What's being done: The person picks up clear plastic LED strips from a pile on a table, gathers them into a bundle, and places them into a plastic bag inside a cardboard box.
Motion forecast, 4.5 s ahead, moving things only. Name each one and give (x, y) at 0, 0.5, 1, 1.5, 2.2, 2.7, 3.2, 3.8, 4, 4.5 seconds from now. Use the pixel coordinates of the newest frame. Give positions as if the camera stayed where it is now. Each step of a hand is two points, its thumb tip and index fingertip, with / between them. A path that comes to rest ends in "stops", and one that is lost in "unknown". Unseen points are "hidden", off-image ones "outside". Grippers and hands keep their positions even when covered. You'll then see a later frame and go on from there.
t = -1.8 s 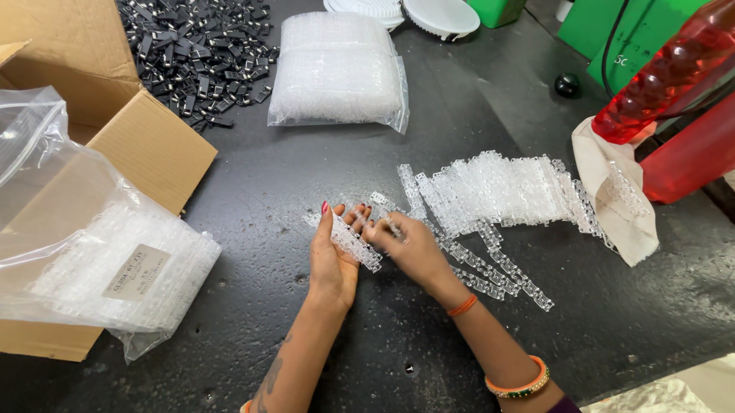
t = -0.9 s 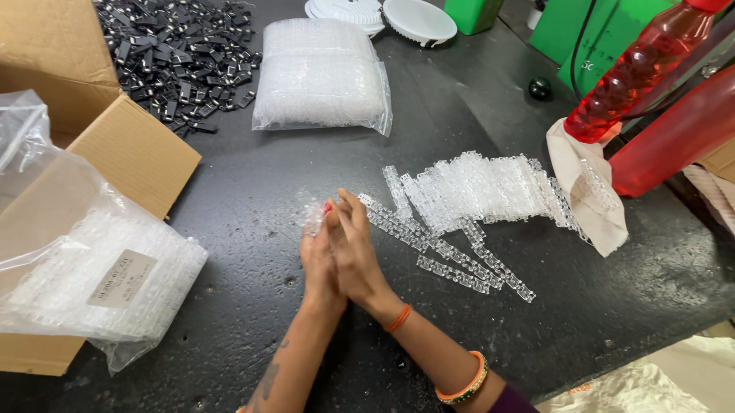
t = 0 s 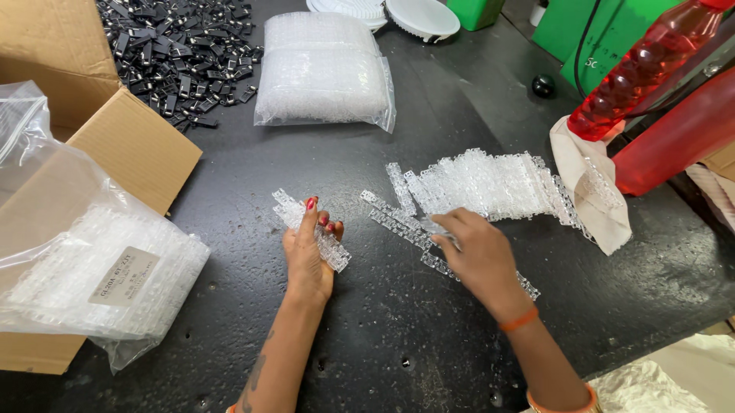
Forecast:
bundle of clear plastic strips: (312, 231) (321, 234) (350, 236) (334, 221) (361, 232) (344, 215) (307, 223) (318, 237) (318, 232) (313, 235)
clear plastic strip: (441, 266) (441, 266) (441, 266) (441, 266) (441, 266) (441, 266) (443, 264) (372, 204) hidden hidden
left hand: (313, 202)/(314, 209) (323, 206)/(327, 211) (353, 210)/(360, 217) (343, 210)/(356, 215) (370, 225)/(346, 215) (357, 219)/(345, 205) (329, 205)/(326, 211) (316, 205)/(330, 211) (325, 208)/(333, 212) (321, 207)/(319, 210)
right hand: (437, 238)/(437, 221) (420, 226)/(422, 216) (400, 193)/(388, 194) (359, 206)/(344, 200) (371, 192)/(350, 188) (459, 218)/(448, 209) (442, 267)/(445, 256) (385, 230)/(389, 214) (342, 236)/(345, 224) (391, 228)/(393, 218)

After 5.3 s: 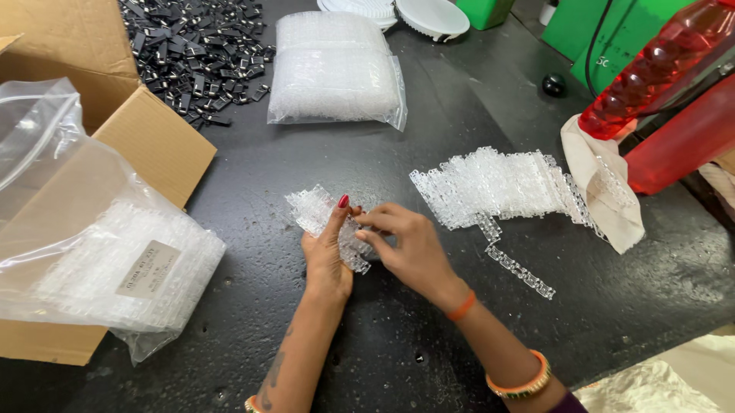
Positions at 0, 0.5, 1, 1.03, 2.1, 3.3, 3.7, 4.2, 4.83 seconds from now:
bundle of clear plastic strips: (328, 226) (335, 229) (335, 225) (334, 225) (339, 230) stops
clear plastic strip: (520, 272) (508, 265) (404, 232) (403, 230) hidden hidden hidden hidden hidden
left hand: (345, 202)/(338, 205) (345, 202)/(345, 207) (351, 205)/(346, 207) (352, 206)/(343, 208) (367, 211)/(335, 215) (354, 215)/(350, 204) (360, 215)/(363, 206) (360, 213)/(361, 203) (362, 214)/(331, 218)
right hand: (365, 231)/(365, 220) (510, 274)/(514, 264) (416, 235)/(414, 228) (415, 235)/(414, 228) (489, 229)/(504, 218) (458, 213)/(465, 202) (478, 207)/(452, 199) (411, 231)/(420, 220) (408, 210)/(410, 198)

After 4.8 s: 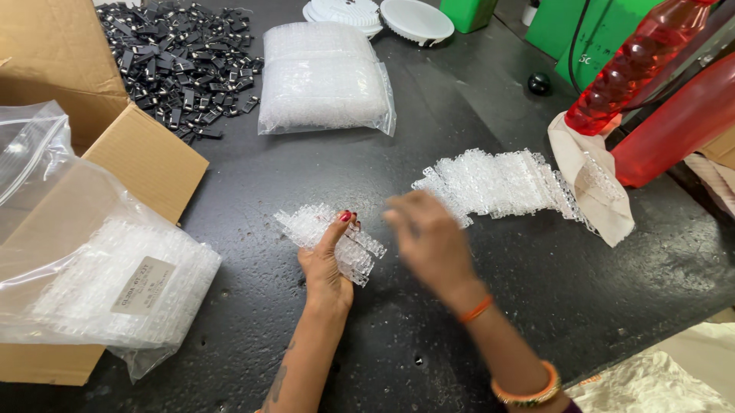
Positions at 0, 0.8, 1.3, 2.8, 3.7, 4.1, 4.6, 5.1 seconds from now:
bundle of clear plastic strips: (330, 240) (329, 240) (321, 241) (371, 229) hidden hidden hidden hidden
left hand: (347, 222)/(319, 228) (348, 223)/(313, 233) (337, 222)/(301, 240) (389, 247)/(331, 197) (413, 216)/(399, 196) (428, 220)/(413, 192) (429, 220)/(413, 191) (440, 223)/(424, 184)
right hand: (390, 216)/(392, 204) (440, 211)/(438, 207) (397, 248)/(397, 232) (346, 241)/(357, 207) (357, 239)/(368, 210) (350, 251)/(364, 220) (349, 252)/(360, 216) (348, 252)/(361, 222)

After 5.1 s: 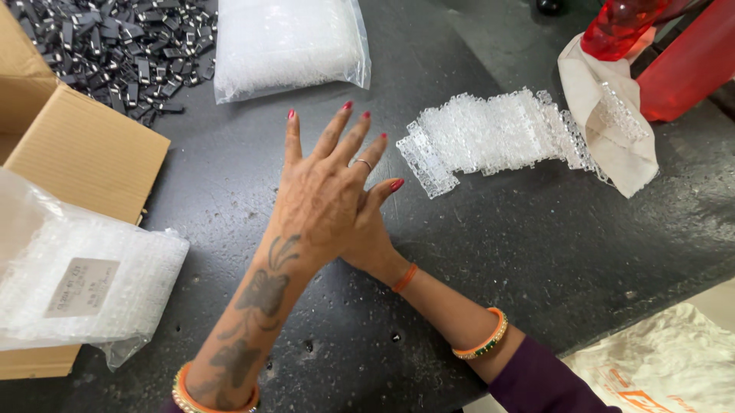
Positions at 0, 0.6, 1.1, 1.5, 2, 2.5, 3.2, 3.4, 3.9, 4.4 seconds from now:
bundle of clear plastic strips: hidden hidden (335, 203) (333, 199) outside hidden hidden hidden hidden hidden
open labeled zip bag of strips: (75, 266) (75, 266) (75, 266) (75, 266) (75, 266) (15, 263) (19, 259) (44, 247) (53, 247) (67, 249)
left hand: (397, 189)/(381, 144) (385, 183)/(387, 166) (365, 192)/(362, 172) (322, 194)/(299, 155) outside outside outside outside outside unknown
right hand: (316, 222)/(329, 189) (321, 219)/(329, 187) (303, 220)/(314, 185) (309, 215)/(315, 203) outside outside outside outside outside (363, 90)/(368, 79)

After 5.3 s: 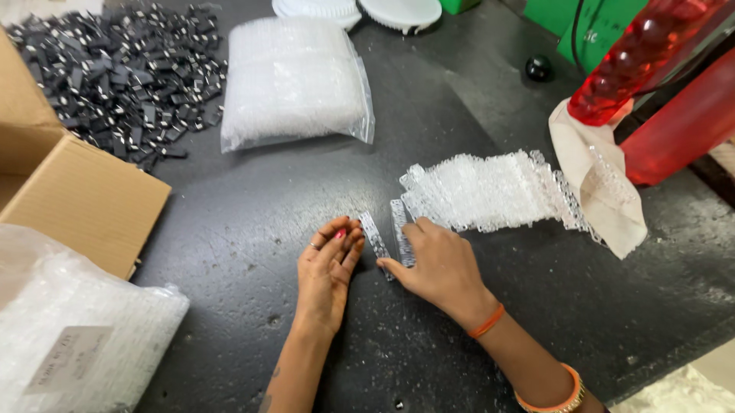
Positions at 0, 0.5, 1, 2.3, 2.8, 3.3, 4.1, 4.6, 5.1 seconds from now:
bundle of clear plastic strips: (385, 239) (386, 241) (384, 239) (371, 273) (354, 277) (330, 261) (328, 262) (332, 262) (342, 264)
left hand: (340, 234)/(345, 221) (333, 237)/(335, 225) (340, 243)/(337, 226) (352, 247)/(376, 238) (336, 240)/(352, 237) (331, 235)/(345, 231) (323, 236)/(333, 227) (331, 238)/(341, 231) (332, 239)/(337, 224)
right hand: (386, 257)/(407, 236) (393, 255)/(395, 233) (385, 255)/(396, 227) (373, 244)/(370, 238) (381, 240)/(383, 237) (426, 218)/(427, 217) (403, 247)/(417, 230) (416, 219)/(417, 209) (407, 225)/(415, 214)

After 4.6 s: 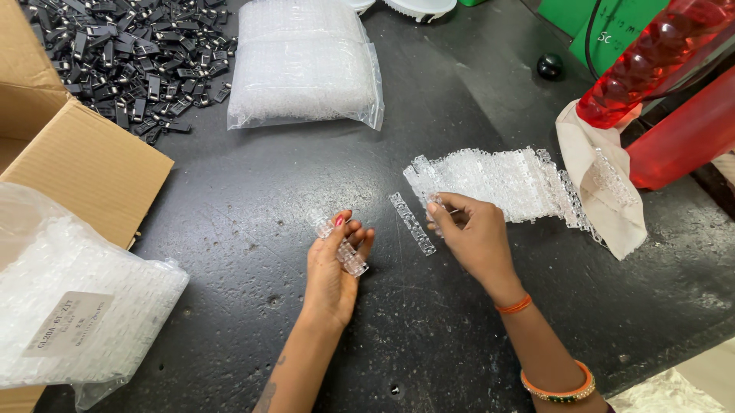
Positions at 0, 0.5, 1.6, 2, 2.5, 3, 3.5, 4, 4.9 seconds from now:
left hand: (341, 220)/(351, 214) (342, 221)/(347, 208) (344, 224)/(347, 214) (349, 222)/(353, 218) (353, 225)/(348, 211) (353, 226)/(347, 213) (360, 225)/(348, 212) (353, 223)/(342, 209) (336, 220)/(329, 208)
right hand: (429, 207)/(429, 197) (420, 212)/(428, 202) (402, 230)/(407, 214) (420, 206)/(428, 194) (440, 199)/(444, 191) (428, 210)/(429, 202) (387, 226)/(385, 210) (414, 224)/(421, 211) (414, 259)/(407, 242)

